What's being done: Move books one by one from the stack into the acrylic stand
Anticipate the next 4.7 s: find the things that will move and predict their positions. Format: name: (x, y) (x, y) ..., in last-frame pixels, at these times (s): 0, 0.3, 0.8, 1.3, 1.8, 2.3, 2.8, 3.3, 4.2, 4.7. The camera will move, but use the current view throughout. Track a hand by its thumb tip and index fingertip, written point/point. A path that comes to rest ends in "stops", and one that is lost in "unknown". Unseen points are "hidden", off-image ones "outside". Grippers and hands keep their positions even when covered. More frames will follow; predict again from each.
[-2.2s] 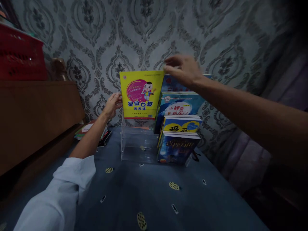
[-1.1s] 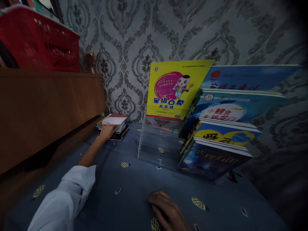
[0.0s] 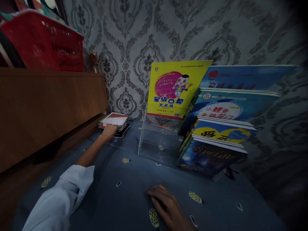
reddish-brown picture puzzle book: (115, 120) (113, 127) (111, 148) (113, 171) (113, 169) (122, 192) (164, 213) (183, 225) (179, 222) (179, 222)
left hand: (115, 128)/(116, 128) (115, 135)/(116, 134) (113, 160)/(116, 160) (124, 184)/(121, 180) (113, 158)/(112, 149) (120, 175)/(120, 161) (154, 188)/(152, 172) (161, 185)/(162, 176) (187, 195)/(199, 190) (187, 194)/(198, 189)
right hand: (153, 199)/(145, 192) (152, 198)/(144, 194) (152, 199)/(144, 196) (153, 200)/(144, 197) (160, 198)/(152, 194) (168, 202)/(159, 197) (185, 207)/(177, 199) (196, 209)/(185, 195) (198, 210)/(187, 195) (203, 210)/(190, 198)

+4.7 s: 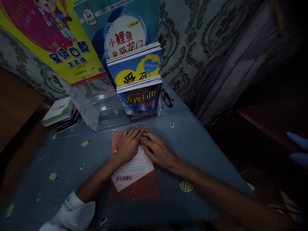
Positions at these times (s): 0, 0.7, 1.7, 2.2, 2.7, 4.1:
left hand: (137, 139)/(145, 130) (136, 138)/(144, 129) (137, 140)/(147, 134) (138, 144)/(149, 140) (139, 150)/(151, 146) (137, 168)/(139, 150)
right hand: (144, 145)/(136, 142) (149, 138)/(140, 133) (149, 136)/(140, 128) (149, 136)/(140, 129) (149, 136)/(139, 129) (140, 138)/(137, 130)

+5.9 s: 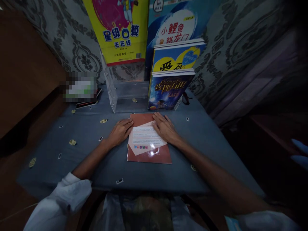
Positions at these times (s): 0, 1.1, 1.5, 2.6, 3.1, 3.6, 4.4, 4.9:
left hand: (132, 128)/(135, 123) (139, 151)/(143, 142) (160, 127)/(163, 119) (162, 165)/(170, 158) (162, 166)/(165, 161) (131, 167)/(142, 164) (125, 166)/(134, 162) (131, 156)/(136, 139)
right hand: (153, 123)/(151, 115) (156, 118)/(151, 113) (161, 112)/(155, 107) (161, 134)/(153, 127) (168, 166)/(161, 150) (168, 166)/(158, 155) (151, 174)/(143, 158) (166, 171)/(162, 155)

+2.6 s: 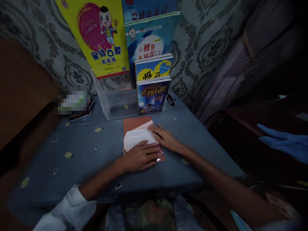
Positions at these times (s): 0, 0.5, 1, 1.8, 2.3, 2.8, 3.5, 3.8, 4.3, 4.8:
reddish-brown picture puzzle book: (141, 139) (141, 139) (141, 139) (141, 139) (141, 139) (144, 157) (132, 154) (131, 143) (129, 141) (133, 142)
left hand: (157, 163)/(163, 155) (156, 163)/(159, 159) (128, 170)/(138, 165) (123, 169)/(130, 164) (127, 159)/(131, 142) (127, 200)/(131, 160) (109, 171)/(117, 157) (100, 148)/(109, 144) (110, 124)/(108, 128) (114, 130)/(115, 128)
right hand: (153, 134)/(145, 129) (162, 163)/(154, 149) (162, 163)/(152, 154) (148, 173)/(138, 158) (161, 168)/(155, 152) (170, 189)/(160, 180) (154, 159)/(145, 150) (153, 137)/(148, 136) (142, 148)/(144, 149) (148, 146)/(152, 147)

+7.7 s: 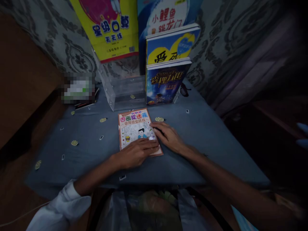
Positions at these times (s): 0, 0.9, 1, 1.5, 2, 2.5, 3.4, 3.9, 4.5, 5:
left hand: (147, 152)/(160, 150) (120, 118)/(128, 115) (119, 118)/(128, 115) (122, 118)/(128, 115) (123, 119)/(128, 116) (123, 118)/(129, 115) (127, 117)/(129, 114) (142, 116)/(146, 112) (146, 115)/(152, 110) (144, 114)/(151, 110)
right hand: (154, 130)/(148, 126) (124, 128)/(119, 125) (122, 131)/(117, 129) (120, 167)/(114, 157) (132, 177)/(125, 155) (156, 163)/(151, 148) (159, 156)/(148, 148) (161, 156)/(147, 148) (154, 148)/(147, 140) (150, 120)/(144, 115)

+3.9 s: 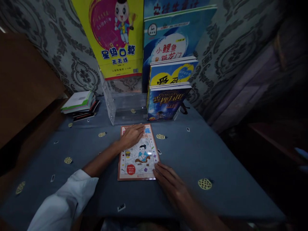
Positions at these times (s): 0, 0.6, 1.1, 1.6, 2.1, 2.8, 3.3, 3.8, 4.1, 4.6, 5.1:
left hand: (143, 133)/(146, 128) (147, 132)/(153, 127) (145, 131)/(152, 127) (145, 131)/(149, 125) (145, 131)/(148, 126) (148, 139)/(151, 134) (149, 151)/(154, 146) (153, 178)/(160, 169) (154, 196)/(162, 180) (123, 198)/(132, 182) (118, 196)/(126, 183)
right hand: (164, 181)/(150, 171) (157, 171)/(149, 162) (151, 138)/(145, 132) (150, 133)/(144, 126) (150, 133)/(145, 127) (152, 140)/(145, 135) (157, 155)/(148, 147) (165, 183)/(154, 169) (169, 192)/(157, 177) (169, 192)/(157, 178) (130, 202)/(119, 179)

